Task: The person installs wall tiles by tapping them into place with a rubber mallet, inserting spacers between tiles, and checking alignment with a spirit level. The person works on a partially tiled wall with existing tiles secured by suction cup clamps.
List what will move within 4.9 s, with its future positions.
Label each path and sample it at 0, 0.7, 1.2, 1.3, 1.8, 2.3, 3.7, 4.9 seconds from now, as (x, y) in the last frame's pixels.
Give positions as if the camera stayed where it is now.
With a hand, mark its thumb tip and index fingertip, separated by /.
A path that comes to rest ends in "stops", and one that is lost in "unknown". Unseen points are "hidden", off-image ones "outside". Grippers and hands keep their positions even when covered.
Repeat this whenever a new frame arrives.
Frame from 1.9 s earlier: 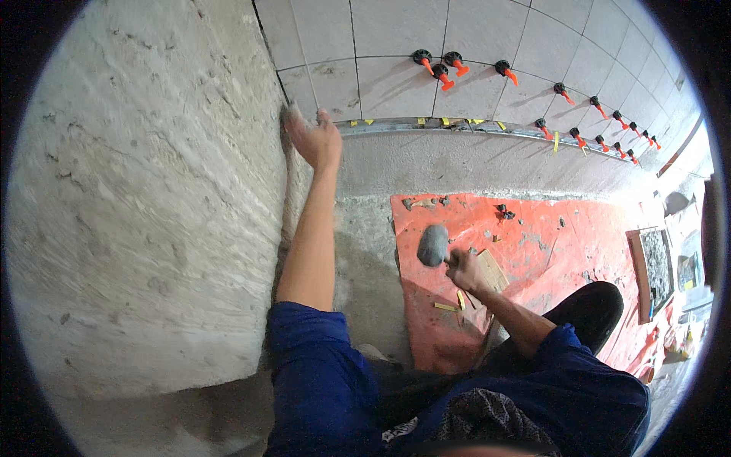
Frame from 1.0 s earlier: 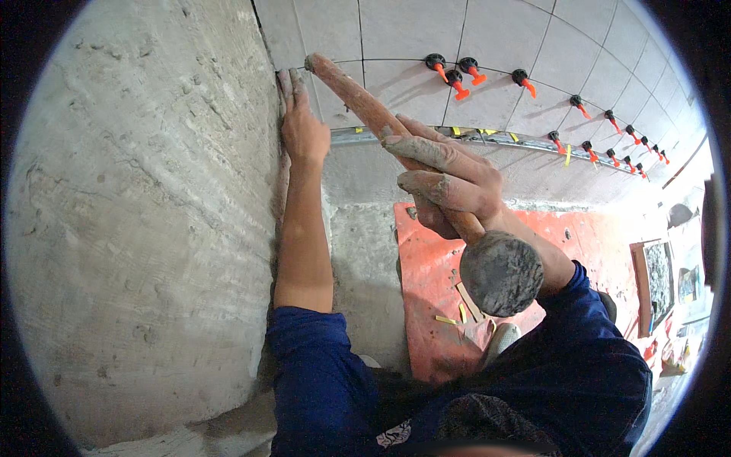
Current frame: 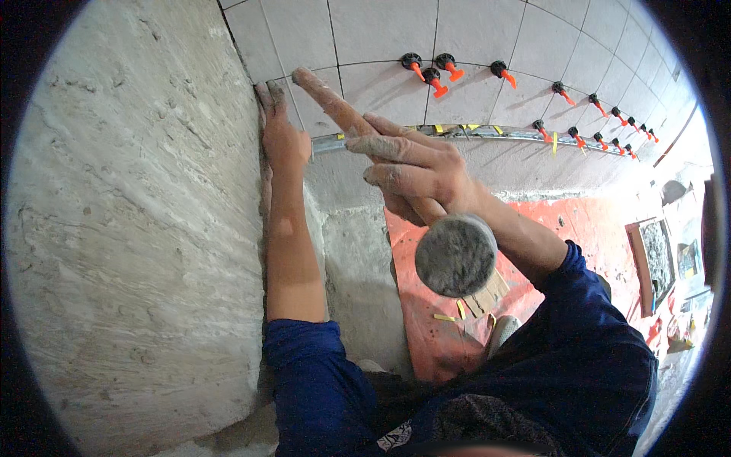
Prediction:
rubber mallet with wooden handle: (423, 206) (435, 196) (470, 209) (473, 215) (458, 218) (460, 210) (441, 167) (457, 254)
left hand: (291, 118)/(276, 85) (287, 121)/(274, 85) (300, 118)/(263, 97) (300, 116)/(263, 99) (302, 111)/(271, 89) (299, 108)/(278, 88) (297, 113)/(296, 102) (294, 110)/(265, 91)
right hand: (384, 187)/(378, 172) (398, 190)/(390, 170) (432, 184)/(432, 182) (434, 186)/(436, 184) (421, 197)/(419, 190) (422, 176)/(416, 177) (405, 149)/(395, 139) (410, 245)/(428, 231)

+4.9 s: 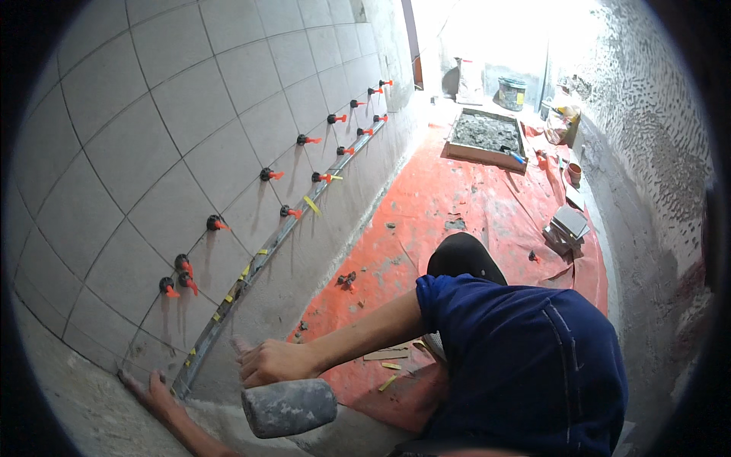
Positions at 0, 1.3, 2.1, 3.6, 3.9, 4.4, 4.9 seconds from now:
rubber mallet with wooden handle: (278, 391) (385, 371) (397, 365) stops
left hand: (150, 370)/(127, 369) (180, 349)/(150, 332) (157, 372)/(153, 375) (161, 390)/(137, 391) (170, 398)/(147, 399) (281, 441)/(286, 454) (273, 419)/(269, 435)
right hand: (267, 402)/(268, 383) (398, 374)/(400, 366) (403, 370)/(396, 363) (390, 357)/(388, 355) (356, 301)/(354, 302) (360, 344)/(362, 345) (360, 352)/(360, 351)

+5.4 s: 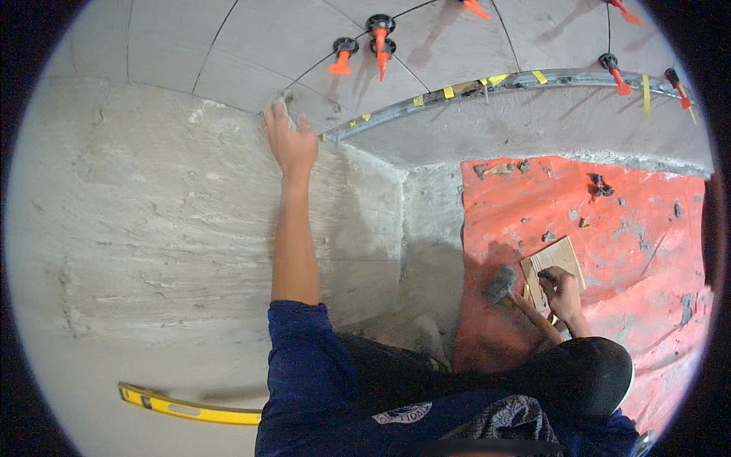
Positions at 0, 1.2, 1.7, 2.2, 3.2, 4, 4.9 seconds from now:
left hand: (305, 118)/(280, 98) (305, 100)/(292, 78) (300, 107)/(285, 82) (307, 117)/(297, 85) (319, 103)/(305, 80) (319, 103)/(304, 80) (326, 107)/(302, 82)
right hand: (545, 283)/(543, 278) (553, 195)/(556, 188) (594, 223)/(600, 220) (534, 195)/(540, 184) (306, 75)/(301, 66) (312, 74)/(306, 65) (314, 71)/(308, 67)

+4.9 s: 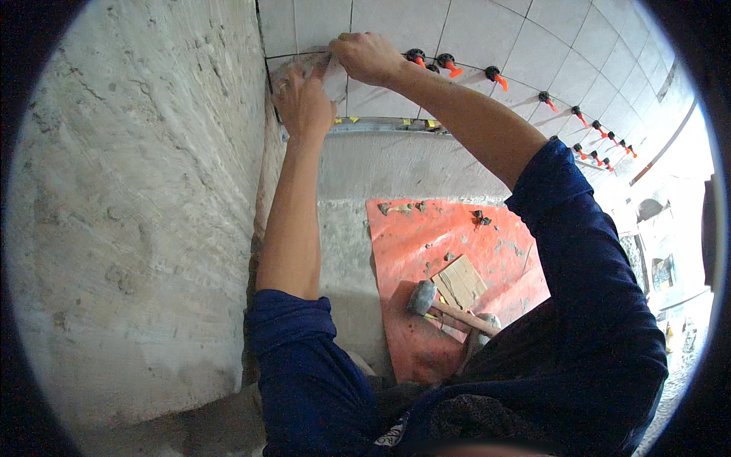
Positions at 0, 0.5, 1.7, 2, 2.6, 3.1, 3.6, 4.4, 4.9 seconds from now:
rubber mallet with wooden handle: (444, 308) (444, 308) (444, 308) (444, 308) (444, 308) (444, 308) (444, 311) (465, 260) (470, 247)
left hand: (320, 95)/(321, 60) (310, 95)/(302, 64) (293, 110)/(267, 91) (324, 153)/(328, 116) (333, 135)/(330, 97) (352, 153)/(347, 139) (320, 95)/(312, 109) (438, 142)/(421, 158) (442, 226)/(442, 238)
right hand: (343, 58)/(335, 52) (377, 113)/(375, 104) (429, 299)/(423, 292) (439, 302)/(431, 296) (439, 305)/(431, 299) (440, 303)/(434, 297) (439, 323)/(436, 312) (474, 272)/(473, 266) (474, 260)/(470, 253)

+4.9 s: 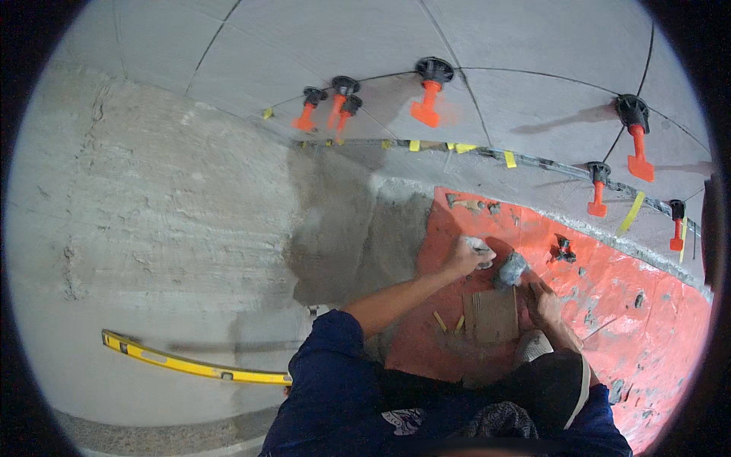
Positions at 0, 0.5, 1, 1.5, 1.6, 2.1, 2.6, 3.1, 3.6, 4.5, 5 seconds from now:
yellow spirit level: (226, 375) (226, 375) (226, 375) (225, 371) (226, 370) (226, 374) (212, 364) (488, 397) (481, 280) (511, 167) (522, 162)
left hand: (491, 248)/(485, 260) (474, 255)/(483, 250) (428, 239)/(408, 241) (236, 357)/(214, 369) (232, 362)/(214, 383) (227, 363)/(223, 362) (132, 383)/(134, 336) (161, 354)/(200, 253) (301, 233)/(315, 209) (367, 135)/(371, 131) (365, 128)/(373, 121)
right hand: (527, 297)/(532, 286) (496, 303)/(491, 263) (510, 247)/(503, 252) (506, 291)/(504, 297) (508, 291)/(507, 295) (518, 303)/(518, 301) (519, 315)/(516, 295) (597, 334)/(612, 295) unknown

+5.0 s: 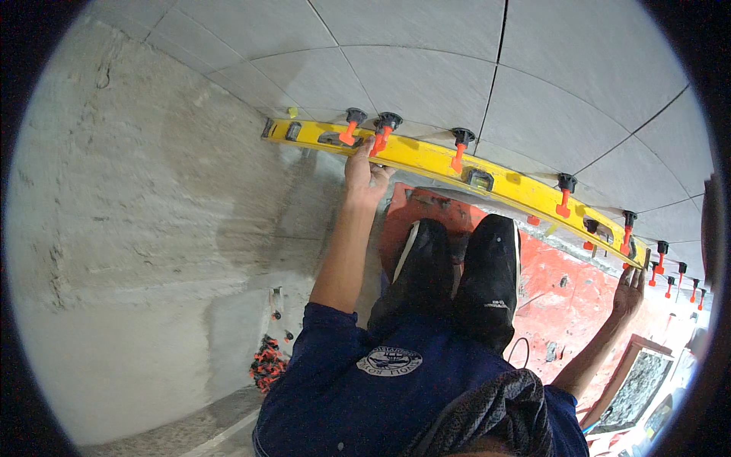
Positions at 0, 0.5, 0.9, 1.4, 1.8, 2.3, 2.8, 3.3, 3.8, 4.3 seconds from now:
yellow spirit level: (480, 178) (486, 187) (497, 189) (475, 180) (472, 181) (470, 182) (471, 208) (415, 266) (307, 229) (112, 180)
left hand: (367, 138)/(373, 133) (373, 141)/(372, 136) (374, 144)/(380, 138) (365, 151)/(357, 138) (356, 148)/(355, 137) (356, 143)/(357, 132) (360, 159)/(363, 154) (298, 205)/(303, 189) (239, 202)/(245, 174) (99, 141)/(107, 134)
right hand: (641, 276)/(640, 265) (641, 276)/(639, 265) (641, 273)/(642, 260) (632, 268)/(633, 263) (627, 270)/(629, 264) (622, 270)/(624, 266) (626, 297)/(626, 287) (560, 334)/(559, 319) (497, 266)/(488, 257) (446, 262)/(441, 251)

